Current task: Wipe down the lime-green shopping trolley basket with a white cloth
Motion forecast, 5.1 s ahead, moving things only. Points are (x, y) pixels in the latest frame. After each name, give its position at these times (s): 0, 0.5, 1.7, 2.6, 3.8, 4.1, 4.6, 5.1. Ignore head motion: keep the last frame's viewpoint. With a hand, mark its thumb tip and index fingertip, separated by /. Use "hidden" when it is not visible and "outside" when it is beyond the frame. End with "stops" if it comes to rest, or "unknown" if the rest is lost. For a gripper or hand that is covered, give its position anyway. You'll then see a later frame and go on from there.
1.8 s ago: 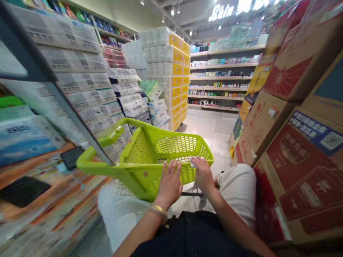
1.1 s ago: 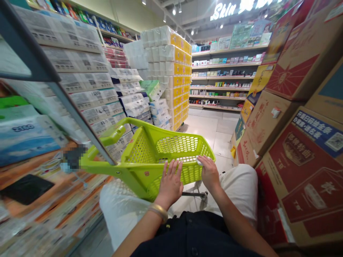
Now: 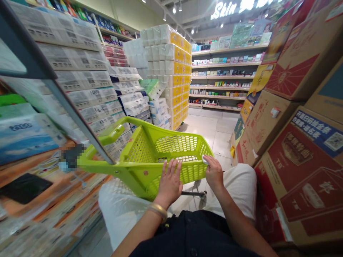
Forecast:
small white cloth: (205, 160) (205, 159) (193, 162) (191, 162) (203, 160) (189, 163) stops
right hand: (208, 166)/(200, 157) (208, 166)/(200, 158) (199, 167)/(190, 160) (198, 168)/(188, 160) (206, 166)/(198, 158) (195, 168)/(186, 161) stops

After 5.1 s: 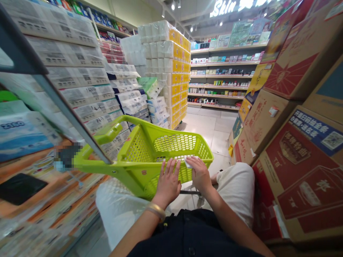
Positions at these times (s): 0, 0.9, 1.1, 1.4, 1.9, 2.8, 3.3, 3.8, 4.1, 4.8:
lime-green shopping trolley: (159, 157) (158, 157) (159, 158) (158, 157) (162, 158) (168, 148) (172, 145) (172, 143) stops
small white cloth: (188, 162) (187, 165) (199, 160) (188, 162) (211, 160) (208, 165) (197, 168) (192, 172) (193, 171) (196, 167)
left hand: (179, 180)/(180, 162) (179, 180)/(180, 161) (180, 180)/(180, 161) (179, 179)/(180, 162) (183, 181)/(185, 162) (176, 170)/(179, 155) (171, 168)/(171, 150) (181, 183)/(183, 164) (182, 180)/(181, 164) (180, 181)/(180, 166)
right hand: (194, 168)/(184, 161) (193, 169)/(184, 161) (203, 166)/(194, 158) (195, 168)/(185, 160) (216, 166)/(208, 158) (212, 171)/(204, 161) (203, 175)/(194, 166) (198, 176)/(188, 171) (198, 175)/(188, 169) (201, 172)/(192, 166)

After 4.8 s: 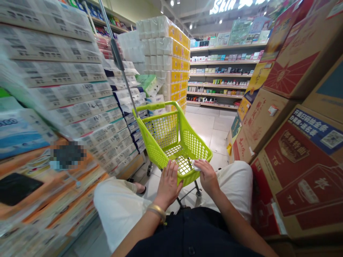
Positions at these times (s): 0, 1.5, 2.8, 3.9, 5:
small white cloth: (196, 166) (202, 163) (198, 167) (186, 176) (197, 167)
right hand: (201, 170)/(191, 164) (205, 168)/(197, 162) (201, 171)/(192, 166) (193, 179)/(183, 175) (201, 172)/(192, 167)

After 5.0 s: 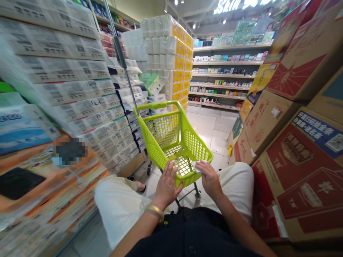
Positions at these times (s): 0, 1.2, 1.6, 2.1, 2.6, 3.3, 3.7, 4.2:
small white cloth: (198, 167) (188, 175) (193, 171) (190, 173) (189, 173) (193, 170) (191, 172) (191, 171)
right hand: (203, 172)/(193, 167) (195, 179)/(185, 174) (199, 175)/(189, 170) (196, 177)/(186, 172) (195, 178)/(185, 173) (199, 174)/(190, 169) (197, 176)/(187, 172) (197, 176)/(187, 171)

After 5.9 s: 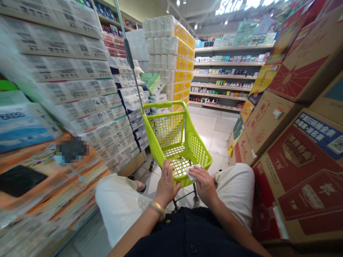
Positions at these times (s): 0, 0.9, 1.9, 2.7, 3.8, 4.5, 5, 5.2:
lime-green shopping trolley: (176, 143) (178, 142) (176, 139) (174, 132) (176, 128) stops
small white cloth: (191, 173) (197, 166) (191, 163) (180, 154) (175, 149) (179, 142) (180, 140) (183, 141)
left hand: (175, 181)/(176, 170) (172, 177)/(173, 166) (162, 168)/(164, 158) (170, 165)/(174, 151) (165, 160)/(169, 149) (167, 155)/(169, 148) stops
right hand: (197, 178)/(187, 172) (203, 173)/(193, 166) (196, 166)/(187, 163) (185, 157)/(177, 157) (181, 150)/(172, 151) (182, 146)/(175, 144) (183, 145)/(176, 143) (184, 143)/(177, 142)

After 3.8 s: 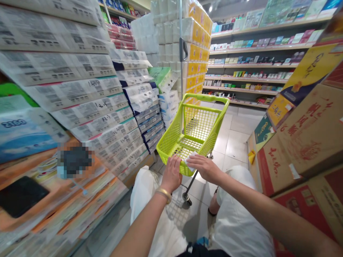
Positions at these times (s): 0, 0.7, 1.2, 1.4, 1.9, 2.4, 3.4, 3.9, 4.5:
small white cloth: (190, 161) (195, 153) (196, 150) (200, 151) (197, 157) (194, 160) (200, 150) (203, 146) (191, 160)
left hand: (178, 173)/(183, 160) (180, 166)/(182, 158) stops
right hand: (197, 163)/(186, 164) (199, 158)/(190, 156) (199, 157)/(191, 153) (202, 155)/(193, 152) (202, 159)/(193, 157) (200, 163)/(190, 161) (204, 153)/(194, 151) (206, 149)/(197, 146) (198, 165)/(188, 163)

